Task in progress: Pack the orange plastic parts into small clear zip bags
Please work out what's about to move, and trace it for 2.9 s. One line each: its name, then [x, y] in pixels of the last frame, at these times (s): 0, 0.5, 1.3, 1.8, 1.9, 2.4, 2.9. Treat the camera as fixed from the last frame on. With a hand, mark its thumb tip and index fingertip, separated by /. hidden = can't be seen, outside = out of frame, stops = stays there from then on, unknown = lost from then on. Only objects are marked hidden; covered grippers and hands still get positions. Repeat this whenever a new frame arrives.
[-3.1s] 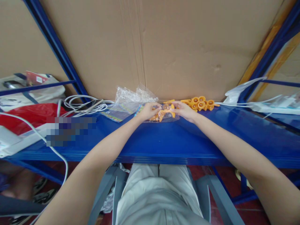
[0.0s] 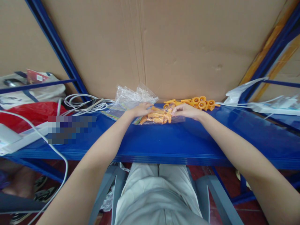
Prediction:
clear zip bag with colorful strip: [158, 117] [161, 123] [162, 125] [159, 126] [159, 125] [159, 126] [164, 127]
left hand: [154, 111]/[153, 105] [156, 112]/[149, 117] [157, 109]/[157, 112] [158, 109]/[157, 110] [156, 109]/[155, 109] [156, 111]/[155, 110] [154, 113]/[157, 111]
right hand: [169, 115]/[173, 116] [176, 109]/[176, 111] [177, 110]/[177, 110] [174, 108]/[173, 107] [174, 109]/[174, 108] [170, 114]/[170, 112] [175, 114]/[175, 113]

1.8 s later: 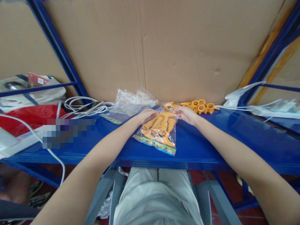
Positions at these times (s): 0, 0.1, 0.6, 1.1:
right hand: [174, 112]/[173, 110] [174, 112]/[174, 112] [170, 117]/[170, 115] [174, 117]/[175, 116]

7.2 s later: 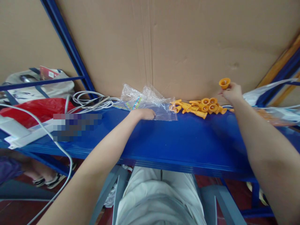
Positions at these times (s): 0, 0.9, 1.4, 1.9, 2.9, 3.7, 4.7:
clear zip bag with colorful strip: [157, 111] [153, 110] [148, 111] [149, 111] [152, 114] [168, 108] [183, 114]
orange plastic part: [225, 84] [188, 99] [181, 115] [181, 112] [180, 116] [173, 109] [167, 113]
left hand: [150, 117]/[155, 119] [164, 120]/[174, 116] [164, 118]/[167, 118] [164, 117]/[167, 117] [170, 117]/[174, 117] [161, 101]/[163, 96] [162, 110]/[162, 110]
right hand: [220, 91]/[219, 88] [186, 105]/[185, 98] [183, 117]/[178, 113] [187, 116]/[183, 116] [175, 120]/[173, 117] [170, 115]/[166, 103] [171, 117]/[167, 119]

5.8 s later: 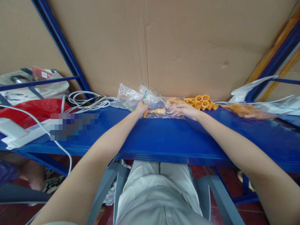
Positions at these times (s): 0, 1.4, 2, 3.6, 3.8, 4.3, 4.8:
orange plastic part: hidden hidden [203, 99] [204, 87] [191, 89] [184, 107] [184, 108]
left hand: [148, 106]/[149, 104] [156, 108]/[158, 106] [157, 108]/[157, 106] [157, 108]/[158, 107] [157, 109]/[158, 106] [155, 111]/[157, 104] [156, 109]/[155, 106]
right hand: [171, 109]/[168, 109] [197, 99]/[197, 97] [198, 101]/[202, 100] [212, 88]/[209, 86] [199, 88]/[199, 88] [189, 100]/[191, 100] [184, 101]/[189, 101]

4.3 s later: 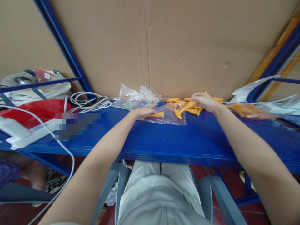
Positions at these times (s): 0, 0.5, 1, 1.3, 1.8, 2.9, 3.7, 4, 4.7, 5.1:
orange plastic part: [155, 115] [157, 115] [158, 115] [158, 115] [158, 115] [159, 119] stops
orange plastic part: [185, 108] [185, 108] [184, 116] [175, 112] [177, 111] [164, 111] stops
left hand: [156, 112]/[158, 104] [157, 109]/[156, 106] [157, 109]/[157, 106] [157, 109]/[157, 106] [158, 110]/[157, 106] [158, 105]/[161, 105] [159, 103]/[162, 105] [161, 107]/[161, 105] [162, 110]/[160, 107] [161, 111]/[160, 108]
right hand: [190, 101]/[192, 101] [185, 102]/[190, 102] [186, 119]/[192, 119] [177, 115]/[183, 116] [179, 114]/[185, 115] [168, 113]/[168, 114] [169, 113]/[164, 109] [170, 115]/[164, 108] [170, 112]/[170, 109] [168, 115]/[170, 118]

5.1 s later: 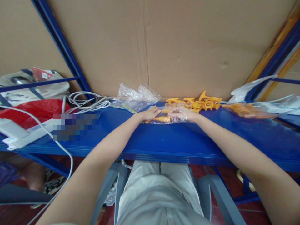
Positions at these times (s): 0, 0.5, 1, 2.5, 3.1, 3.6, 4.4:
orange plastic part: [159, 119] [160, 120] [160, 118] [153, 117] stops
orange plastic part: [165, 111] [165, 112] hidden [158, 109] stops
orange plastic part: hidden hidden hidden [191, 111] [186, 109] [190, 93] [178, 107]
left hand: [160, 110]/[159, 108] [162, 107]/[162, 107] [163, 107]/[161, 107] [155, 106]/[154, 105] stops
right hand: [167, 115]/[169, 118] [167, 119]/[166, 118] [166, 117]/[166, 118] [189, 109]/[191, 106] [186, 110]/[186, 110] [190, 98]/[190, 98] [180, 109]/[177, 106]

